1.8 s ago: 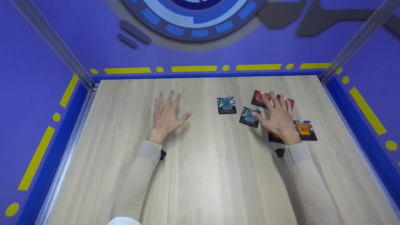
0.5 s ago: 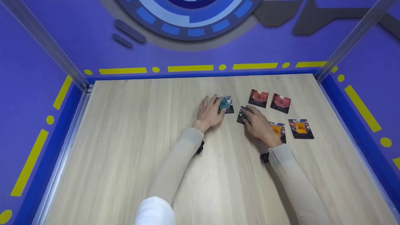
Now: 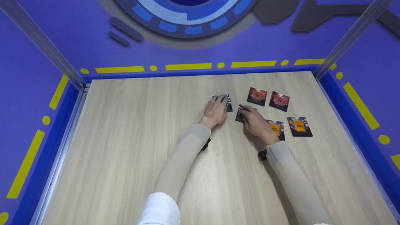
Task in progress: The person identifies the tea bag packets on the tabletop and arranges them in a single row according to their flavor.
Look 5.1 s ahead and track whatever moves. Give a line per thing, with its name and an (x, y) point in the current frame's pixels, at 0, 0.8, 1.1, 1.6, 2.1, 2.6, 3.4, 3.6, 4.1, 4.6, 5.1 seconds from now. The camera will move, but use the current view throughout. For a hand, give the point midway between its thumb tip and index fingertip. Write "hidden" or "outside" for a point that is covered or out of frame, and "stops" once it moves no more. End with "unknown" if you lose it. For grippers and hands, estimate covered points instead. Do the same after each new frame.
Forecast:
teal tea bag packet: (223, 103) (216, 108) (212, 110) (205, 113) (190, 117) (172, 123) (143, 133) stops
teal tea bag packet: (246, 114) (245, 114) (246, 114) (245, 114) (245, 114) (246, 115) (245, 114) (246, 114) (242, 116) (230, 119) (216, 122)
left hand: (229, 106) (222, 111) (219, 112) (212, 115) (197, 119) (179, 125) (154, 134) stops
right hand: (243, 117) (243, 117) (243, 117) (244, 117) (243, 117) (243, 117) (243, 117) (243, 117) (239, 119) (228, 121) (214, 124)

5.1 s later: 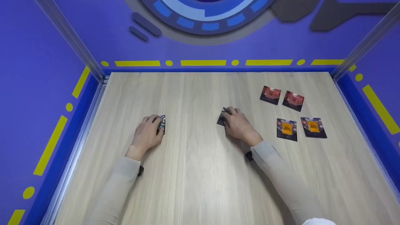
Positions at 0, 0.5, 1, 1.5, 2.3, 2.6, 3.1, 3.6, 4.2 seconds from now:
teal tea bag packet: (228, 118) (214, 120) (201, 121) (187, 123) (176, 124) stops
right hand: (226, 120) (211, 122) (197, 124) (184, 127) (173, 128) (171, 128) (171, 129) (181, 129) (212, 120)

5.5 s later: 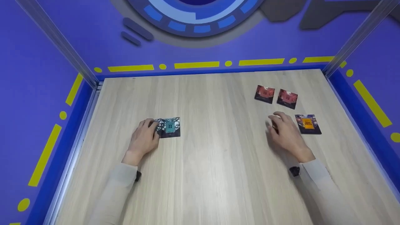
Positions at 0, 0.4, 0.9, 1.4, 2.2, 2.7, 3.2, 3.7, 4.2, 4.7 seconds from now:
orange tea bag packet: (282, 126) (282, 127) (282, 126) (276, 126) (259, 124) (248, 122) (235, 122) (223, 122) (213, 124) (204, 125)
right hand: (270, 124) (278, 127) (278, 129) (271, 129) (255, 126) (244, 124) (230, 124) (217, 124) (207, 126) (198, 127)

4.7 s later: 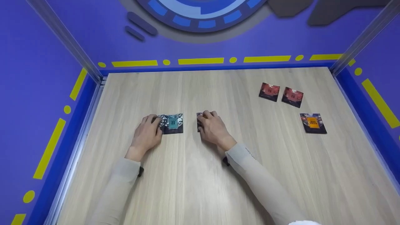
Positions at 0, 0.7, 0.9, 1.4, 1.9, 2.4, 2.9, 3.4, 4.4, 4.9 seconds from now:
orange tea bag packet: (207, 122) (195, 123) (194, 123) stops
right hand: (201, 124) (190, 126) (188, 125) (187, 126) (191, 123) (207, 120) (231, 116) (257, 115) (301, 121) (309, 123)

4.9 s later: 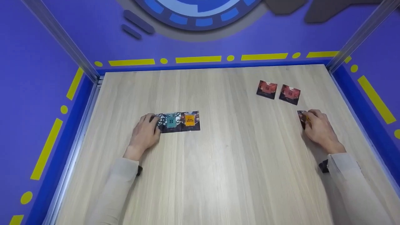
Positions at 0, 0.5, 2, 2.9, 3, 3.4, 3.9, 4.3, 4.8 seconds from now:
orange tea bag packet: (311, 121) (310, 121) (285, 119) (262, 118) (258, 118) (245, 117) (238, 118) (229, 119) (221, 120)
right hand: (306, 120) (306, 121) (282, 121) (257, 121) (253, 121) (241, 120) (234, 120) (225, 122) (216, 122)

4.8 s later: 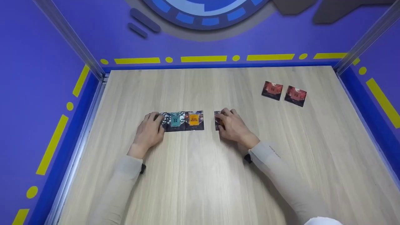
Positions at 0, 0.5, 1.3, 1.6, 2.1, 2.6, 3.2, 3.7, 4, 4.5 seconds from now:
orange tea bag packet: (225, 120) (218, 120) (213, 120) stops
right hand: (220, 123) (213, 123) (208, 123) (209, 121) (220, 113) (235, 104) (254, 92) (268, 91) stops

